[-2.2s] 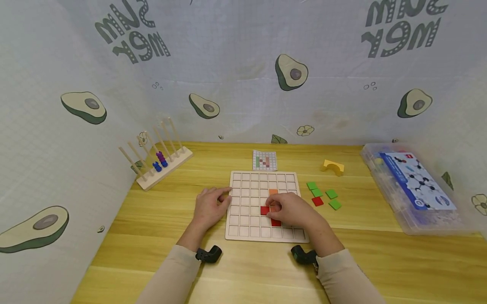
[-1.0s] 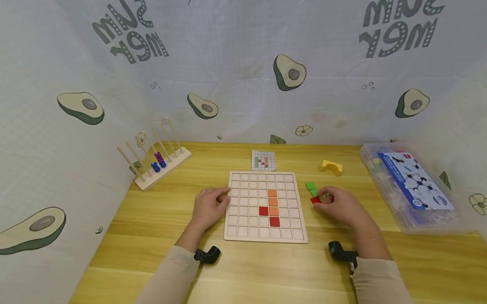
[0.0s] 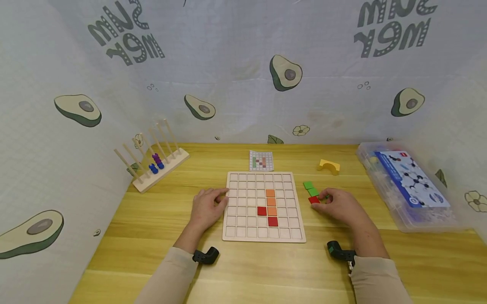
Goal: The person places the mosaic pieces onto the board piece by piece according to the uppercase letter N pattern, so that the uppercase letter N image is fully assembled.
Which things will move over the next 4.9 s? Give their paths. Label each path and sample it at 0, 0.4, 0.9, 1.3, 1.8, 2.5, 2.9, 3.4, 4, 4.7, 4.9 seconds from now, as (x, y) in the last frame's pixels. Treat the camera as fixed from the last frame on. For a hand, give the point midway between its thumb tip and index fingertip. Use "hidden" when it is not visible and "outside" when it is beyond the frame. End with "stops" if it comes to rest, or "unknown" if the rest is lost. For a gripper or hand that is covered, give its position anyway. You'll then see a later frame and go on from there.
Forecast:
red square mosaic tile: (314, 199) (314, 200) (315, 199) (305, 199) (288, 200) (259, 204) (251, 203) stops
right hand: (326, 205) (326, 205) (327, 205) (317, 203) (300, 203) (271, 207) (263, 204) (263, 203) (267, 201) (292, 200) (299, 199)

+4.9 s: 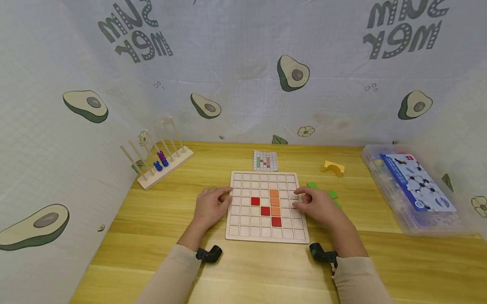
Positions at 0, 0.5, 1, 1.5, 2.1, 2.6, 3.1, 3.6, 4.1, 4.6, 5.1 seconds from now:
green square mosaic tile: (333, 194) (332, 194) (332, 194) (332, 194) (331, 194) (328, 192) (306, 189) (284, 192) (264, 196) (249, 193) (246, 192)
right hand: (303, 200) (325, 196) (342, 195) (343, 197) (344, 198) (340, 194) (317, 192) (294, 194) (274, 200) (258, 195) (255, 193)

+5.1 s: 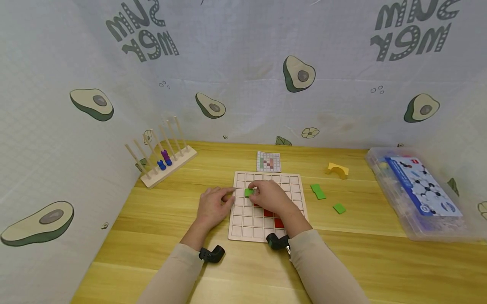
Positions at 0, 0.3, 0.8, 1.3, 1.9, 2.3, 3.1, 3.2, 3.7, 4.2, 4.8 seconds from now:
green square mosaic tile: (339, 209) (339, 209) (339, 209) (339, 209) (339, 209) (340, 208) (340, 208) (340, 208) (339, 207) (337, 206) (313, 199)
right hand: (258, 194) (258, 194) (258, 194) (264, 192) (290, 197) (317, 203) (348, 209) (349, 209) (351, 211) (348, 209) (322, 203)

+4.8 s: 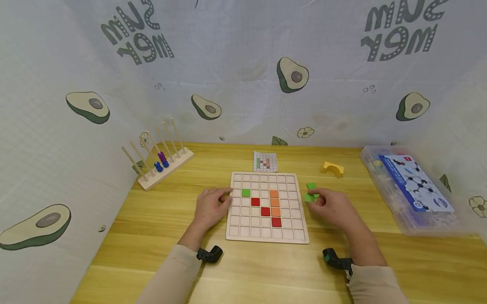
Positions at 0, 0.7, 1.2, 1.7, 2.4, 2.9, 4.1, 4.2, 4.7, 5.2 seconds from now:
green square mosaic tile: (309, 198) (275, 202) (252, 203) (246, 201) stops
right hand: (318, 201) (285, 205) (260, 206) (254, 203) (254, 203) (265, 201) (323, 193) (325, 193) (327, 195) (329, 197)

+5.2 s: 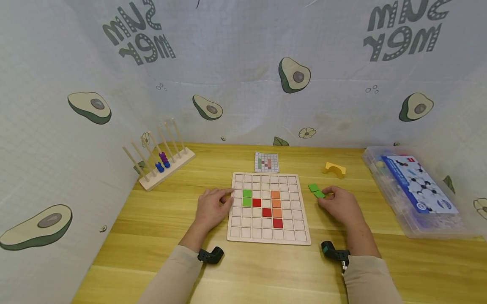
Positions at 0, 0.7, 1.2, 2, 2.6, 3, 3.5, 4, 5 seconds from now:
green square mosaic tile: (319, 194) (302, 196) (283, 204) (254, 212) (247, 211) stops
right hand: (331, 198) (314, 200) (294, 208) (265, 215) (257, 214) (257, 212) (268, 211) (293, 203) (323, 189)

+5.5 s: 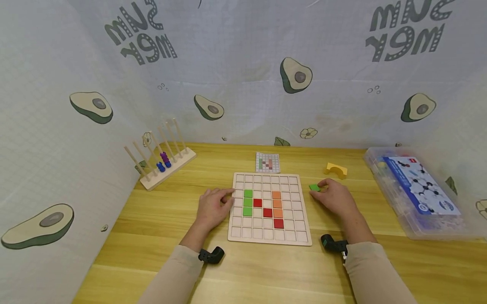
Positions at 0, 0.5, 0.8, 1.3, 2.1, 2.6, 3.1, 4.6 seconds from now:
green square mosaic tile: (314, 187) (314, 188) (311, 187) (295, 195) (272, 216) (257, 218) (248, 220) hidden
right hand: (325, 190) (326, 191) (321, 190) (305, 199) (282, 219) (266, 222) (258, 224) unknown

